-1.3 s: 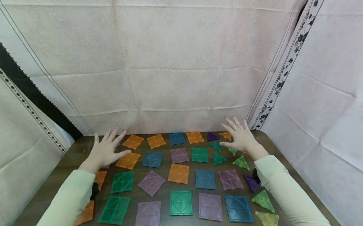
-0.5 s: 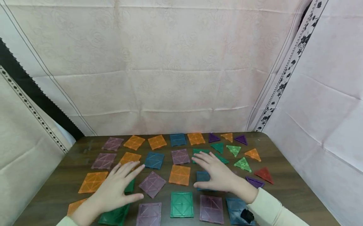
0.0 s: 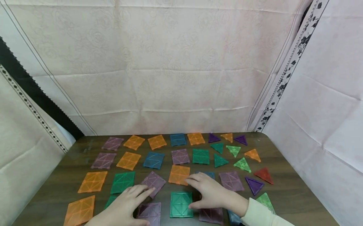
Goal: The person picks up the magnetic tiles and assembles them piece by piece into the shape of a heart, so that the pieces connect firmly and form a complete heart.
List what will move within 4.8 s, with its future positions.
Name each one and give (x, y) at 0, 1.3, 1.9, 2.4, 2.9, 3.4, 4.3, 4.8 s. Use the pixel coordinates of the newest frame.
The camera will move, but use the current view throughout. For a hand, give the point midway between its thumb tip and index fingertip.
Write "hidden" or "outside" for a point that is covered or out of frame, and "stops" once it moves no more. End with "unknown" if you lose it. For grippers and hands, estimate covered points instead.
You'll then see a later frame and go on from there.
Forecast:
green square tile: (181, 205) (177, 214) stops
purple square tile: (153, 184) (153, 184) (153, 184) (152, 184) (153, 184) (152, 189) stops
left hand: (152, 204) (154, 217) (155, 201) (153, 180) (152, 183) (152, 188) (151, 193) (151, 207)
right hand: (184, 193) (175, 212) stops

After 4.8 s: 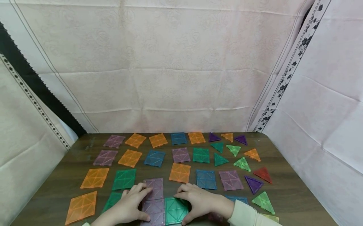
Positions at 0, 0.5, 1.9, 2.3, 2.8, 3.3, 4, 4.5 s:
orange square tile: (180, 173) (180, 172) (175, 186) stops
purple square tile: (213, 217) (213, 217) (213, 217) (213, 217) (213, 217) (209, 206) (207, 206) (206, 205)
right hand: (176, 209) (179, 176) (173, 185) (174, 184) (192, 186) (204, 203) (203, 202) (203, 197)

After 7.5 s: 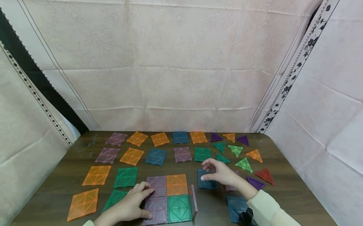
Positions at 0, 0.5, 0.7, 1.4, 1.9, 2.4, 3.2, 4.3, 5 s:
blue square tile: (208, 179) (208, 179) (207, 179) (207, 178) (204, 174) (199, 179) (189, 179) stops
left hand: (154, 203) (155, 202) (155, 202) (155, 202) (154, 202) (154, 202) (154, 202) (154, 202) (174, 202)
right hand: (201, 171) (203, 176) (202, 177) (202, 173) (202, 165) (198, 170) (187, 174) (185, 183) (188, 185)

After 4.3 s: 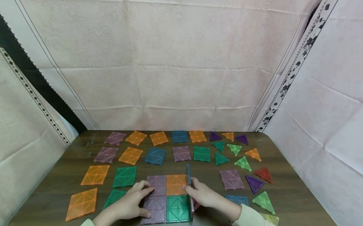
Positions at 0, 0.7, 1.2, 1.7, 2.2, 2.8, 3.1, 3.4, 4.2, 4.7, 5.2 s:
blue square tile: (238, 201) (238, 201) (238, 201) (238, 201) (238, 201) (238, 201) (238, 201) (238, 201) (236, 210) (222, 219) (198, 221)
left hand: (153, 202) (173, 201) (185, 208) (186, 209) (185, 211) (180, 208) (166, 204) (156, 203) unknown
right hand: (185, 182) (188, 184) (188, 187) (188, 187) (188, 186) (191, 185) (200, 188) (219, 201) (225, 209) (213, 217) outside

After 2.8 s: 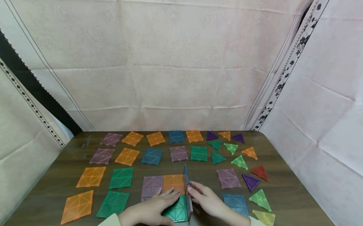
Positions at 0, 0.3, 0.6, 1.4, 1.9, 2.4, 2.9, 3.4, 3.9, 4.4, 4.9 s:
blue square tile: (236, 206) (236, 206) (236, 206) (232, 208) (218, 218) (195, 220) (172, 223) (173, 220) stops
left hand: (177, 208) (163, 205) (154, 204) unknown
right hand: (188, 185) (197, 188) (216, 200) (222, 207) (210, 216) outside (164, 223) (165, 217) (167, 218) (165, 220) (163, 219)

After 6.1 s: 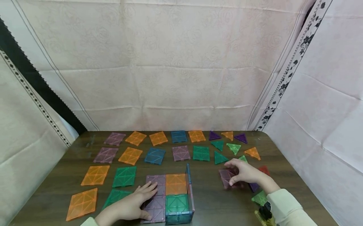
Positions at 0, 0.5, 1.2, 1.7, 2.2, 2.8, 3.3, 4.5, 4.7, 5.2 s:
purple square tile: (230, 179) (230, 179) (220, 175) (196, 160) (179, 161) (175, 167) stops
right hand: (225, 173) (226, 177) (218, 169) (196, 154) (179, 154) (172, 164) (174, 165) (185, 166) stops

